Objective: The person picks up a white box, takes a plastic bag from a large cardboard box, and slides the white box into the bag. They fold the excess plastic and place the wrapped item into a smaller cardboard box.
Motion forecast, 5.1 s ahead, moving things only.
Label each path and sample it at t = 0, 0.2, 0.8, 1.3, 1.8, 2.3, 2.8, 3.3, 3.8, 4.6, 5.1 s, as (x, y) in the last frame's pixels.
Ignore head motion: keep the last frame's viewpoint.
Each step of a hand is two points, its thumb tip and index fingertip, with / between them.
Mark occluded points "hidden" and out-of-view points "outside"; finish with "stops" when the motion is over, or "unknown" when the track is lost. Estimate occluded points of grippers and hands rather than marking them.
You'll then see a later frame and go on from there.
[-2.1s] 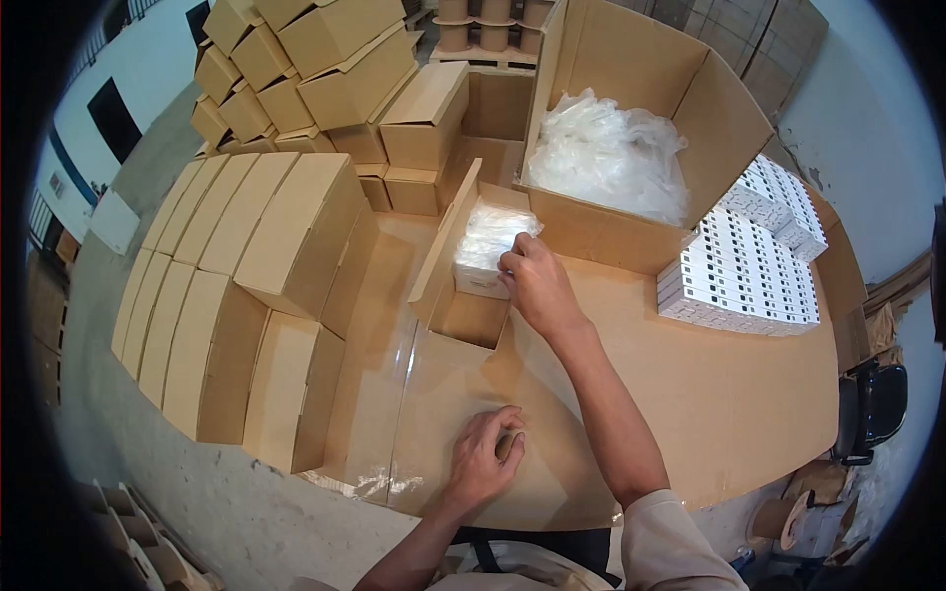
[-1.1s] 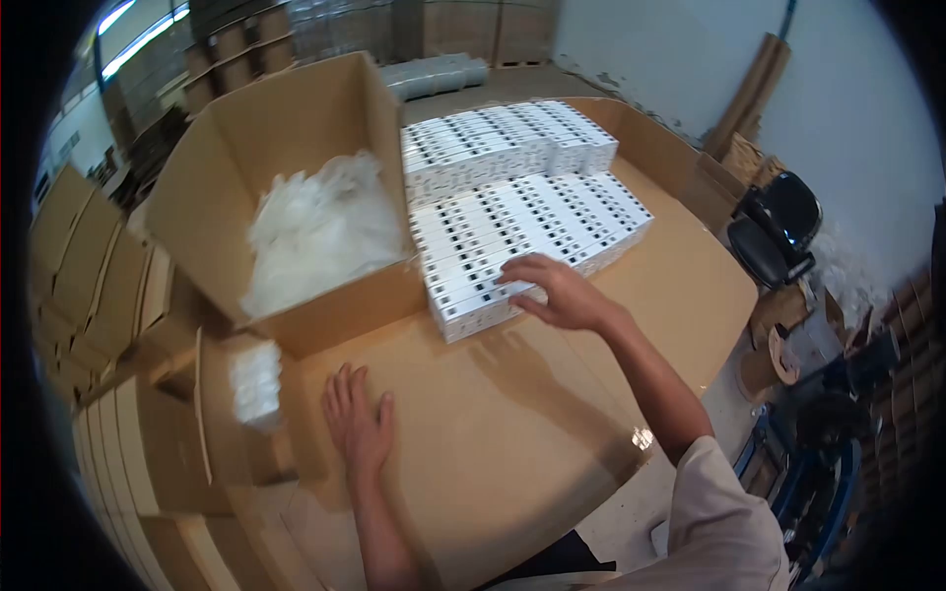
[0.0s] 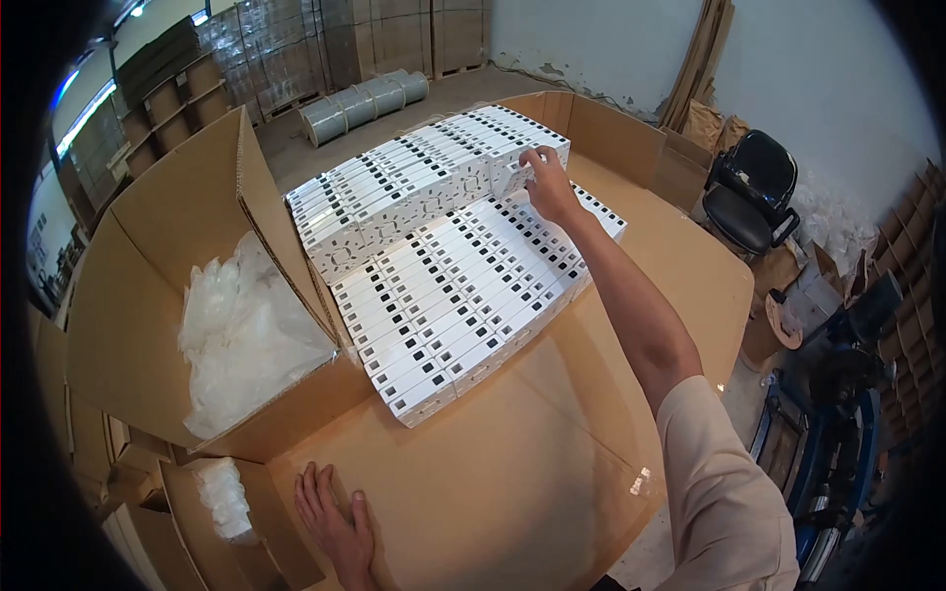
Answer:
small white box with logo: (516, 173) (516, 176) (529, 181) (492, 291) (357, 498) (336, 501) (333, 485) (342, 492) stops
left hand: (356, 500)/(328, 476) (356, 500)/(328, 475) (360, 502)/(329, 472) (354, 513)/(333, 494) (341, 507)/(328, 491) (322, 496)/(322, 484) (340, 500)/(321, 480) (342, 505)/(326, 488) (321, 510)/(290, 490) (243, 368)/(234, 365) (188, 351)/(214, 359)
right hand: (531, 182)/(521, 160) (539, 180)/(522, 159) (545, 187)/(534, 168) (511, 286)/(515, 254) (408, 460)/(400, 435) (380, 494)/(358, 481) (380, 478)/(368, 461) (383, 483)/(368, 457) (405, 478)/(374, 443) stops

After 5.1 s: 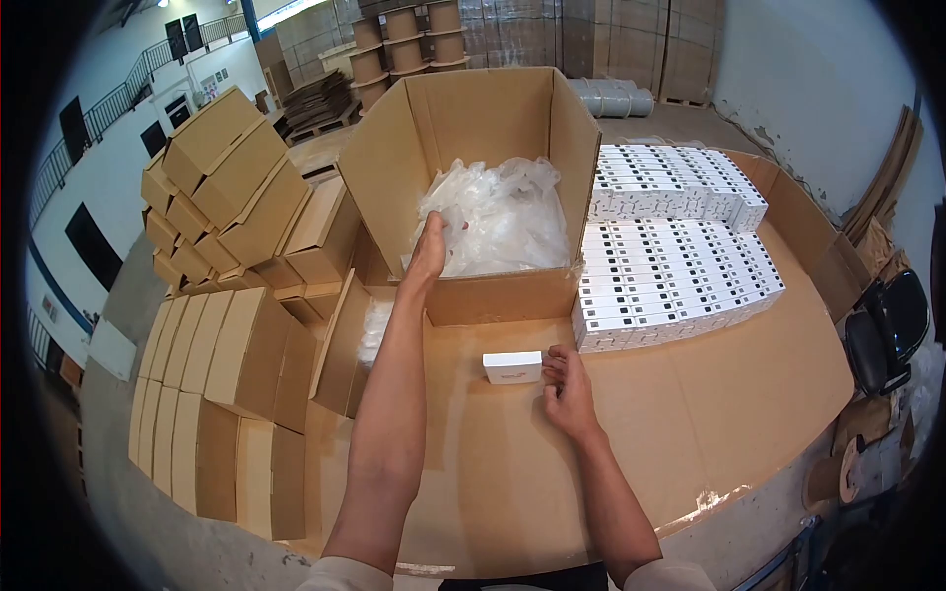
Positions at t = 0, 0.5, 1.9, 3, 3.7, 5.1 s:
clear plastic bag: (455, 229) (455, 224) (506, 430) (510, 444) (501, 448) (524, 395)
left hand: (441, 210)/(453, 228) (442, 212)/(448, 213) (495, 413)/(475, 405) (493, 410)/(492, 414) (490, 411)/(482, 404) (491, 412)/(481, 406)
right hand: (557, 385)/(553, 351) (561, 386)/(558, 355) (527, 427)/(543, 433) (521, 425)/(529, 404) (524, 433)/(542, 441) (541, 409)/(541, 393)

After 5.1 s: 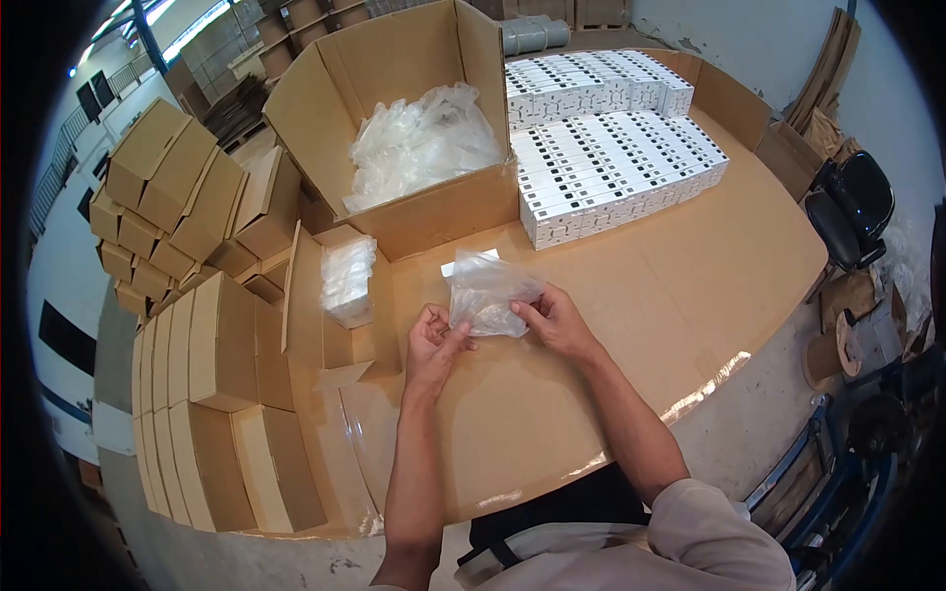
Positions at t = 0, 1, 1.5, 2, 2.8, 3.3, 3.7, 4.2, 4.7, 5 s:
clear plastic bag: (491, 295) (496, 305) (477, 336) (479, 337) (489, 332) (491, 337) (487, 334) (474, 335) (472, 324) (483, 316)
left hand: (463, 322)/(451, 318) (485, 343)/(482, 327) (428, 312)/(443, 328) (427, 309)/(437, 326) (496, 333)/(464, 302) (496, 335)/(467, 305) (492, 332)/(473, 310) (495, 342)/(479, 328) (496, 337)/(481, 316) (495, 337)/(475, 318)
right hand: (511, 305)/(508, 291) (531, 279)/(524, 294) (502, 308)/(509, 318) (507, 296)/(511, 314) (514, 291)/(516, 281) (504, 313)/(507, 302) (508, 321)/(507, 311) (475, 321)/(473, 315) (475, 303)/(476, 299) (514, 250)/(514, 248)

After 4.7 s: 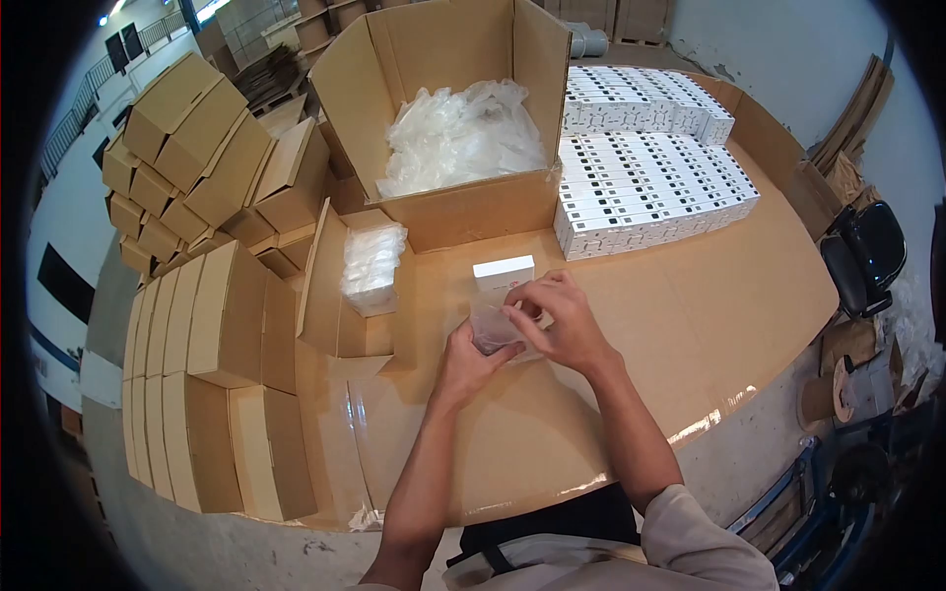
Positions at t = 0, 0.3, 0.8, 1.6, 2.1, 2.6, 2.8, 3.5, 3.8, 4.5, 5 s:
small white box with logo: (504, 275) (504, 275) (504, 275) (508, 272) (507, 273) (521, 255) (529, 244) (514, 260) (511, 268) (513, 289) (505, 290)
left hand: (521, 345)/(507, 322) (520, 345)/(501, 322) (518, 341)/(502, 318) (518, 345)/(504, 321) (517, 341)/(501, 316) (516, 342)/(501, 320) (518, 345)/(503, 321) (512, 339)/(496, 317) (509, 334)/(494, 310) (509, 331)/(498, 308) (493, 310)/(488, 299)
right hand: (511, 310)/(513, 306) (555, 261)/(555, 258) (536, 282)/(531, 249) (537, 280)/(529, 257) (532, 281)/(528, 257) (545, 267)/(550, 242) (552, 260)/(562, 241) (547, 268)/(554, 258) (544, 270)/(552, 259) (543, 280)/(547, 269) (532, 288)/(533, 263)

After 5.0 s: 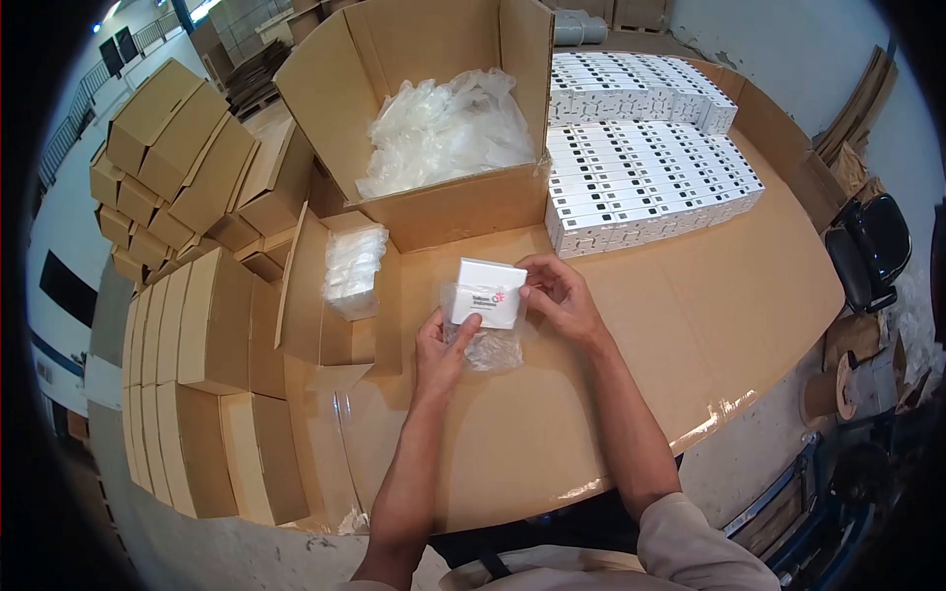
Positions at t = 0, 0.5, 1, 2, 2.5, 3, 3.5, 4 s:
small white box with logo: (489, 294) (479, 293) (481, 313) (490, 332) (491, 334) (481, 325) stops
left hand: (477, 314)/(473, 303) (468, 311)/(468, 307) (469, 311)/(471, 307) (469, 312)/(473, 307) (458, 310)/(468, 308) (450, 306)/(459, 302) (461, 309)/(454, 317) (456, 307)/(447, 315)
right hand: (518, 291)/(518, 264) (499, 313)/(503, 257) (504, 306)/(499, 281) (503, 308)/(505, 305) (504, 309)/(502, 303) (493, 318)/(489, 291) (496, 320)/(497, 316) (501, 318)/(501, 306)

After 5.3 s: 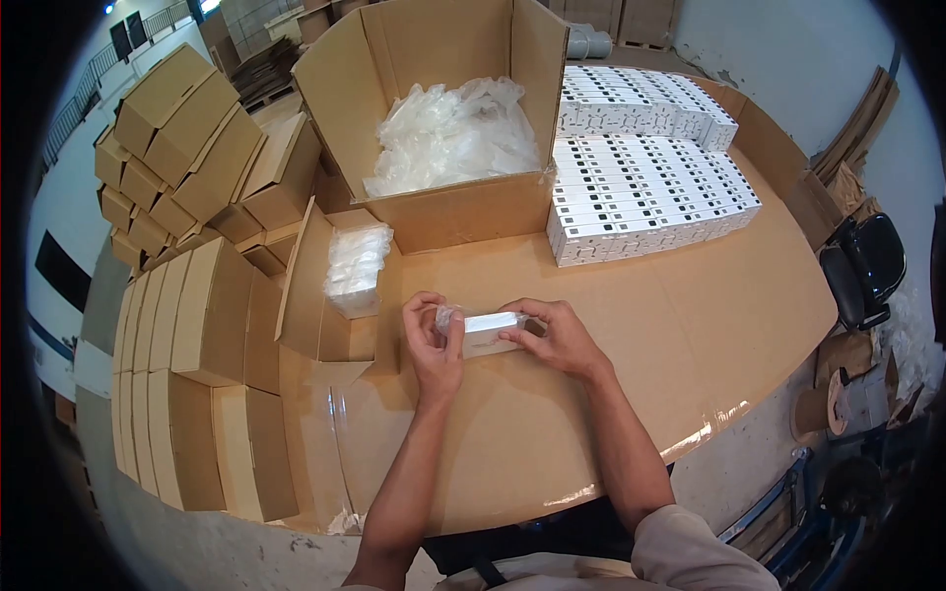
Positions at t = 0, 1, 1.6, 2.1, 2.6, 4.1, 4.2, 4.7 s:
small white box with logo: (489, 331) (497, 325) (494, 325) (491, 326) (496, 321) (333, 296) (335, 299) (347, 309)
clear plastic bag: (485, 328) (497, 325) (497, 324) (491, 326) (492, 320) (330, 295) (333, 297) (345, 305)
left hand: (457, 313)/(439, 299) (484, 329)/(475, 305) (484, 330)/(471, 299) (486, 330)/(467, 298) (484, 368)/(432, 317) (467, 457)/(434, 413) stops
right hand: (504, 334)/(500, 318) (514, 328)/(511, 311) (514, 324)/(507, 296) (516, 328)/(505, 313) (520, 318)/(511, 304) (362, 290)/(350, 279) (362, 292)/(349, 281) (367, 300)/(362, 294)

